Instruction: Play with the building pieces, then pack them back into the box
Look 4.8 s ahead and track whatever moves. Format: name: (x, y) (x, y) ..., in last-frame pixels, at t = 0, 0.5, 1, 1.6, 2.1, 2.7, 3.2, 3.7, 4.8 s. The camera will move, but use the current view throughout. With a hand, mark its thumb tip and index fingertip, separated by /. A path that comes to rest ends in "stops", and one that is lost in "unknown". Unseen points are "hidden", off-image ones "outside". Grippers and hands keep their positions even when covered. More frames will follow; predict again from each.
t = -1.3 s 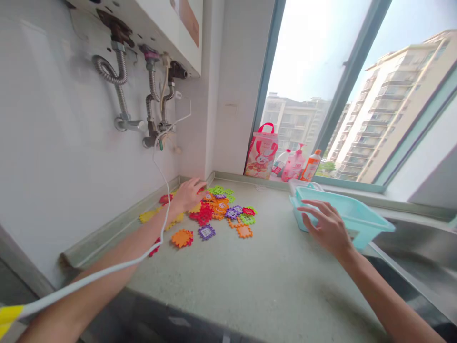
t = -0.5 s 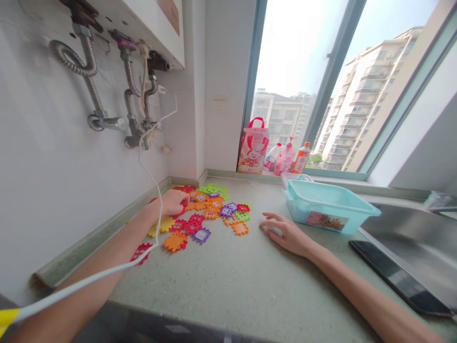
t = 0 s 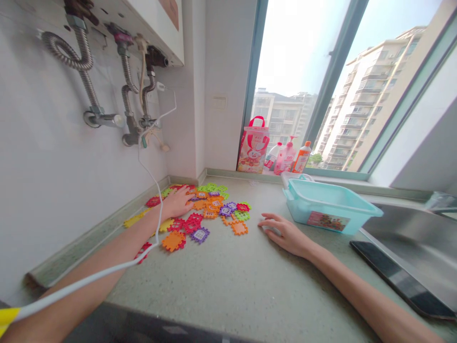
purple square tile: (201, 234) (201, 234) (201, 234) (201, 234) (217, 250) (223, 252) (223, 252) (223, 252) (222, 248)
purple square tile: (214, 194) (209, 208) (213, 209) (213, 209) (213, 209) (213, 209) (212, 208) (205, 200) hidden
orange frame tile: (239, 228) (239, 228) (239, 228) (239, 228) (239, 228) (239, 228) (241, 240) (241, 241) hidden
orange window tile: (216, 203) (219, 223) (225, 231) stops
left hand: (192, 203)/(195, 197) (195, 210)/(212, 207) (209, 218)/(210, 221) (199, 211)/(202, 211) (216, 249)/(216, 240) (192, 202)/(181, 192) (213, 217)/(214, 210) (205, 207)/(211, 197) (199, 200)/(199, 200)
right hand: (267, 231)/(258, 227) (263, 234)/(255, 225) (262, 233)/(255, 225) (261, 233)/(254, 226) (261, 233)/(254, 226) (261, 233)/(254, 226) (251, 239)/(253, 226) (261, 231)/(255, 220) (220, 272)/(218, 244)

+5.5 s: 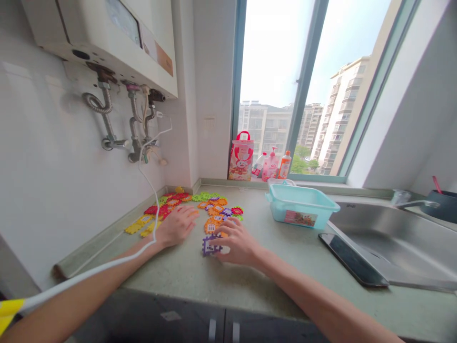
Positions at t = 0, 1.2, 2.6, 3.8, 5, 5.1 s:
purple square tile: (211, 246) (229, 223) (227, 230) (227, 230) (226, 236) (227, 236)
purple square tile: hidden hidden (238, 220) (243, 214) (244, 219) (254, 202)
purple square tile: hidden hidden hidden (206, 209) (222, 233) hidden
left hand: (195, 222)/(201, 216) (210, 213)/(207, 210) (223, 216)/(228, 213) (209, 212)/(208, 207) (227, 244)/(227, 232) (227, 243)/(227, 232)
right hand: (215, 253)/(209, 244) (232, 233)/(228, 227) (240, 223)/(239, 219) (244, 219)/(242, 212) (246, 223)/(241, 217) (256, 209)/(253, 204)

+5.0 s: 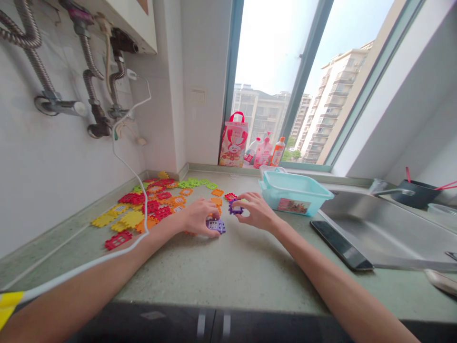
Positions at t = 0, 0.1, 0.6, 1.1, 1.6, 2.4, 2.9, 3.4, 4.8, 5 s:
purple square tile: (217, 227) (217, 227) (219, 221) (224, 219) (311, 171) hidden hidden hidden hidden hidden
purple square tile: (236, 208) (248, 191) hidden hidden hidden hidden hidden hidden hidden hidden
red rectangular tile: (119, 240) (119, 240) (119, 240) (119, 240) (119, 240) (119, 240) (119, 240) (119, 240) (149, 233) (148, 235)
left hand: (218, 236)/(218, 222) (218, 235)/(218, 223) (220, 231)/(222, 217) (226, 226)/(226, 193) (223, 221)/(223, 213) (217, 219)/(219, 209) (215, 214)/(210, 203) (214, 210)/(205, 202) (153, 188)/(148, 187) unknown
right hand: (239, 213)/(233, 206) (250, 198)/(247, 192) (280, 178)/(279, 173) (226, 220)/(219, 218) (306, 172)/(315, 166) (237, 216)/(235, 202) (240, 214)/(237, 211) stops

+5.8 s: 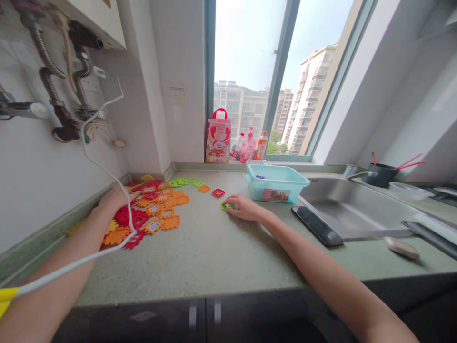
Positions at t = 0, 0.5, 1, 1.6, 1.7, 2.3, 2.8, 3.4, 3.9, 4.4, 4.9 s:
lime green tile: (227, 206) (227, 206) (227, 208) (228, 206) (228, 206) (218, 211) (216, 221) stops
lime green tile: hidden hidden hidden (215, 208) (221, 230) (213, 223) (206, 218) stops
right hand: (227, 211)/(221, 207) (227, 212)/(221, 207) (227, 213)/(222, 208) (227, 211)/(223, 207) (227, 210)/(224, 205) (217, 217)/(215, 209) (217, 228)/(215, 221) (209, 229)/(209, 223) stops

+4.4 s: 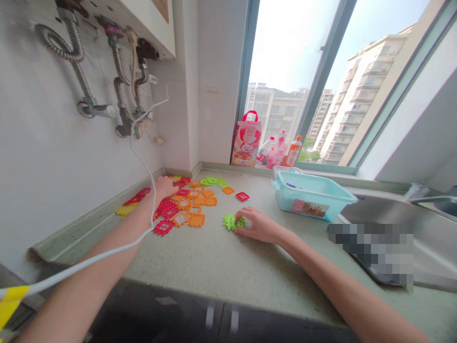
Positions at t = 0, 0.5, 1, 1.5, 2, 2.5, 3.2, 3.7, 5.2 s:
lime green tile: (239, 222) (238, 221) (239, 221) (243, 208) (241, 215) (240, 218) (240, 218) (240, 218) (247, 203)
yellow square tile: (176, 179) (179, 183) (186, 182) hidden hidden hidden (202, 210) (202, 210) hidden
left hand: (177, 188)/(176, 185) (186, 186)/(181, 186) (181, 183)/(185, 176) (223, 197)/(218, 197) (229, 224)/(227, 217) (225, 219)/(225, 216) (176, 187)/(176, 185) (179, 187)/(179, 182) (235, 220)/(238, 190)
right hand: (235, 231)/(235, 224) (236, 231)/(235, 224) (236, 231)/(235, 224) (243, 215)/(243, 210) (241, 221)/(240, 216) (241, 225)/(239, 219) (242, 225)/(239, 219) (241, 225)/(240, 219) (245, 210)/(247, 204)

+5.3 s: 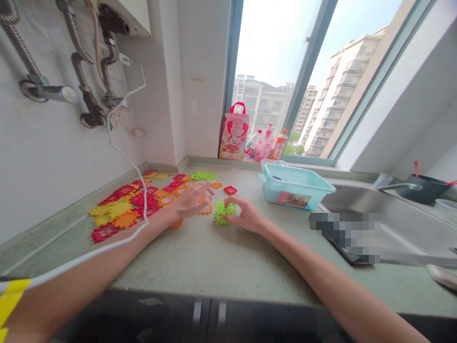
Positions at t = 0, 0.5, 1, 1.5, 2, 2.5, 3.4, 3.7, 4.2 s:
red square tile: (230, 190) (230, 190) (230, 190) (230, 190) (230, 190) (230, 190) (230, 190) (223, 194) (216, 235)
lime green tile: (227, 209) (230, 207) (302, 165) (295, 173) (290, 180) stops
bunch of lime green tiles: (204, 176) (204, 176) (204, 176) (204, 176) (204, 176) (204, 176) (233, 177) (227, 197) (217, 217)
left hand: (213, 197)/(219, 186) (207, 205)/(203, 190) (199, 194)/(191, 187) (193, 191)/(180, 188) (186, 186)/(190, 175) unknown
right hand: (224, 217)/(225, 209) (231, 213)/(229, 208) (296, 168)/(303, 165) (274, 176)/(273, 175) (237, 204)/(232, 201) (237, 202)/(233, 202) (240, 193)/(238, 188) (234, 200)/(237, 185) (223, 223)/(222, 196)

